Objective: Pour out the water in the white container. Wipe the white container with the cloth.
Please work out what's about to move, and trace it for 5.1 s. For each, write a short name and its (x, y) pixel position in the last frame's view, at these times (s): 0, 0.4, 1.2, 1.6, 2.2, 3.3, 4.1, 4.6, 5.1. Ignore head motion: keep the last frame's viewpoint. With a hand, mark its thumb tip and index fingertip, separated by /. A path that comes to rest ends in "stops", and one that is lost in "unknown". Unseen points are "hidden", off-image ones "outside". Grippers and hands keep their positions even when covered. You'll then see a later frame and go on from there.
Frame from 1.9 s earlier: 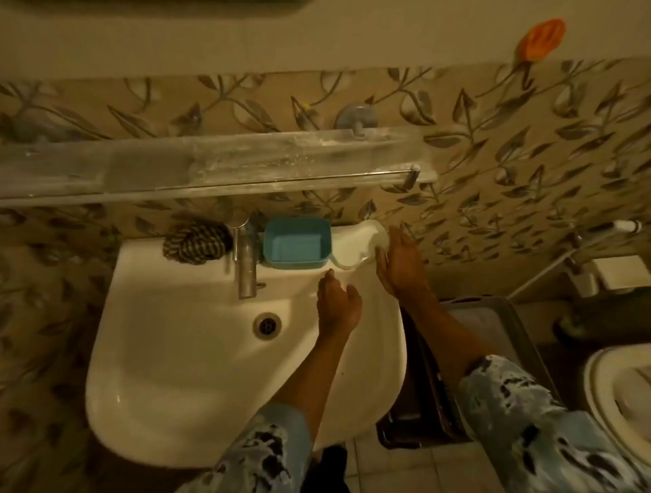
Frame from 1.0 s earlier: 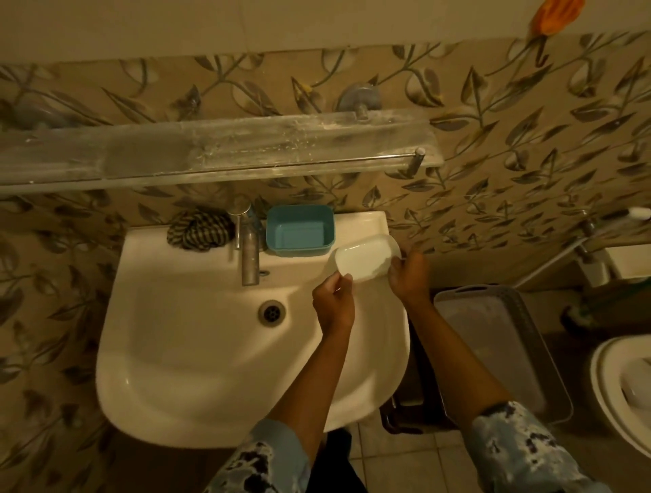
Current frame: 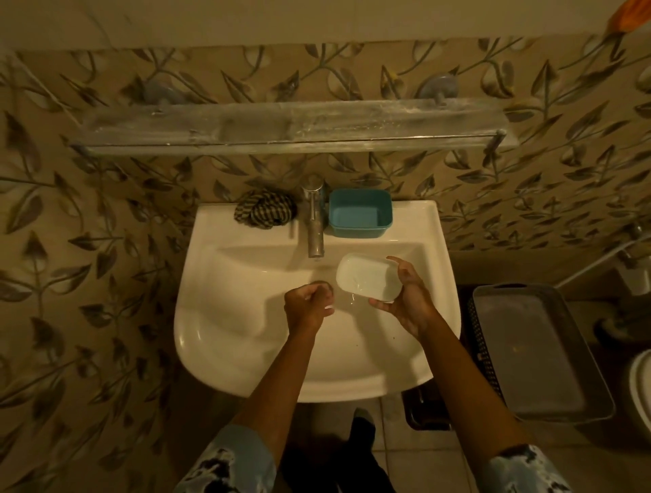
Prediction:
white plastic soap container with gold pattern: (369, 278) (370, 274) (381, 254) (376, 246) (364, 243) (370, 255) (376, 284) (381, 300) (379, 294)
dark checkered cloth: (265, 208) (265, 208) (265, 208) (265, 208) (265, 208) (265, 208) (265, 208) (278, 211) (260, 236)
left hand: (325, 288)/(328, 289) (282, 304)/(284, 303) (273, 311)/(276, 309) (272, 317)/(275, 314) (276, 321)/(280, 319) (281, 315)/(286, 315) (272, 263)/(266, 245) (269, 222)/(271, 204) (238, 222)/(242, 219)
right hand: (396, 264)/(385, 260) (394, 258)/(384, 252) (402, 241)/(398, 228) (394, 237)/(388, 222) (372, 244)/(368, 228) (375, 261)/(372, 245) (400, 282)/(391, 263) (399, 302)/(373, 289) (398, 287)/(367, 278)

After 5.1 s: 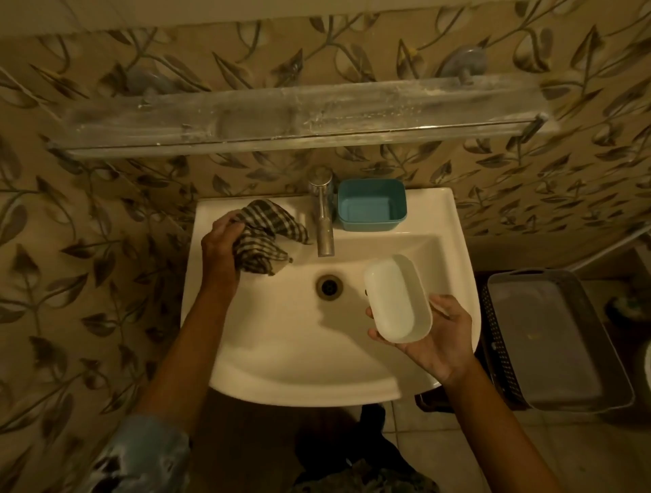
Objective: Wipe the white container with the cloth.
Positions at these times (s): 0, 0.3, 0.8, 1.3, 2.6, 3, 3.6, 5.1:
white plastic soap container with gold pattern: (398, 298) (381, 290) (375, 312) (390, 307) (386, 292) (391, 314) (375, 320) (389, 331)
dark checkered cloth: (267, 236) (270, 259) (338, 316) (351, 310) (374, 349) (370, 325) (370, 367) (367, 339)
left hand: (241, 223)/(245, 218) (246, 231)/(260, 223) (365, 292)/(361, 272) (375, 327)/(402, 315) (382, 301)/(391, 311) (370, 284)/(390, 282) (367, 362)/(387, 349) (361, 294)/(379, 297)
right hand: (419, 292)/(383, 279) (398, 271)/(365, 269) (377, 288)/(350, 289) (402, 283)/(366, 290) (398, 281)/(385, 266) (390, 297)/(374, 281) (394, 300)/(370, 302) (391, 313)/(377, 296)

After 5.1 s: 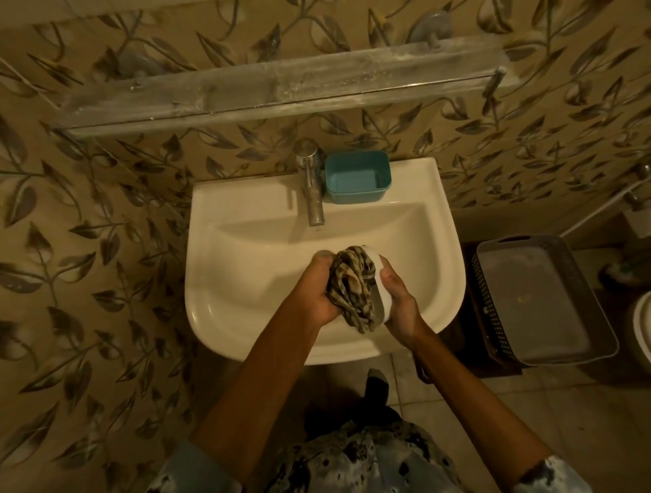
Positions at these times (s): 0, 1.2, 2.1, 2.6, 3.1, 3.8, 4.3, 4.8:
white plastic soap container with gold pattern: (376, 286) (377, 283) (380, 287) (389, 287) (385, 285) (394, 318) (365, 270) (370, 258)
dark checkered cloth: (353, 288) (370, 306) (355, 283) (372, 287) (368, 315) (356, 341) (368, 294) (378, 304)
left hand: (348, 253)/(367, 257) (382, 274)/(389, 272) (353, 264)/(349, 246) (368, 317)/(413, 287) (374, 290)/(380, 273) (366, 317)/(392, 309) (356, 259)/(380, 250) (368, 307)/(389, 293)
right hand: (376, 267)/(365, 257) (386, 254)/(365, 263) (396, 260)/(371, 262) (403, 261)/(374, 260) (396, 265)/(372, 260) (398, 268)/(375, 253) (376, 253)/(335, 259) (403, 231)/(362, 236)

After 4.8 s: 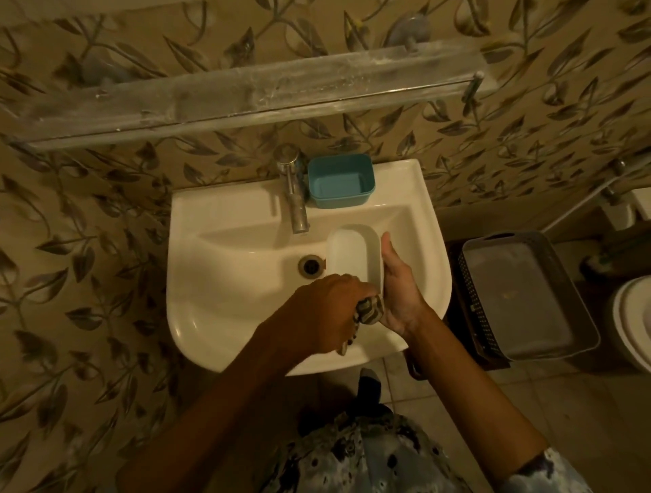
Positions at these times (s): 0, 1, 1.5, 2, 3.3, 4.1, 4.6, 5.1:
white plastic soap container with gold pattern: (355, 266) (377, 256) (352, 283) (345, 304) (363, 299) (348, 287) (348, 285) (340, 243)
dark checkered cloth: (363, 314) (333, 311) (332, 301) (320, 272) (328, 281) (309, 274) (311, 272) (298, 263)
left hand: (353, 318)/(374, 302) (323, 288)/(335, 264) (343, 296)/(327, 259) (318, 251)/(310, 238) (349, 265)/(327, 248) (316, 242)/(316, 239) (319, 245)/(314, 239) (301, 236)/(292, 231)
right hand: (387, 238)/(345, 244) (390, 223)/(360, 230) (354, 247)/(341, 260) (347, 260)/(332, 271) (356, 258)/(348, 250) (341, 267)/(341, 253) (339, 269)/(339, 257) (351, 234)/(345, 201)

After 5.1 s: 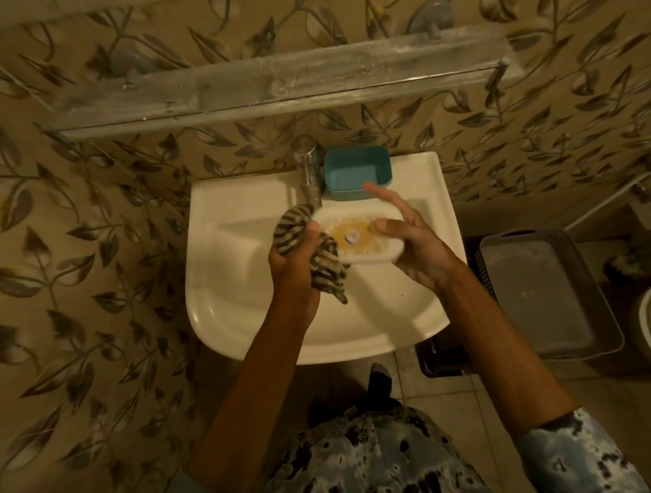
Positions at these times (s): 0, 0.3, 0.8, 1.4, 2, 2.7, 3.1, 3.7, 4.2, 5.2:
white plastic soap container with gold pattern: (356, 233) (365, 228) (360, 262) (365, 281) (368, 277) (379, 298) (387, 282) (390, 299) (385, 288) (351, 281)
dark checkered cloth: (313, 252) (331, 273) (331, 240) (330, 257) (329, 270) (335, 283) (338, 288) (344, 298) (338, 293) (324, 263)
left hand: (318, 225)/(308, 221) (336, 249)/(315, 243) (330, 206)/(335, 203) (335, 226)/(328, 220) (342, 246)/(322, 230) (357, 256)/(353, 245) (348, 256)/(348, 251) (362, 274)/(362, 264) (341, 263)/(351, 260) (329, 251)/(317, 234)
right hand: (367, 223)/(362, 191) (369, 212)/(385, 200) (354, 227)/(352, 213) (348, 247)/(343, 233) (349, 247)/(352, 221) (365, 281)/(352, 260) (378, 267)/(369, 247) (368, 289)/(397, 245) (365, 265)/(398, 231) (352, 255)/(335, 257)

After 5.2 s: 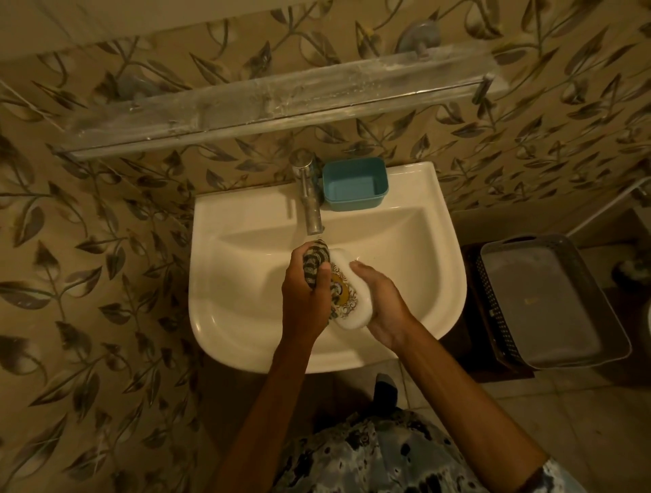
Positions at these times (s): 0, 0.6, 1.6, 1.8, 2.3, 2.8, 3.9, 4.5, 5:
white plastic soap container with gold pattern: (348, 290) (352, 255) (379, 264) (369, 257) (368, 257) (368, 258) (355, 261) (375, 265) (384, 263)
dark checkered cloth: (321, 272) (363, 283) (366, 250) (350, 258) (374, 238) (340, 265) (318, 267) (358, 253) (368, 263)
left hand: (325, 261)/(315, 244) (380, 302)/(384, 260) (371, 243)/(363, 211) (352, 253)/(339, 219) (384, 234)/(380, 200) (338, 250)/(328, 244) (340, 258)/(313, 233) (371, 262)/(365, 223) (377, 281)/(385, 241)
right hand: (349, 265)/(333, 266) (366, 244)/(355, 231) (377, 243)/(357, 229) (382, 239)/(368, 216) (380, 241)/(354, 232) (368, 243)/(361, 217) (379, 230)/(346, 231) (383, 233)/(352, 238) (394, 230)/(361, 242)

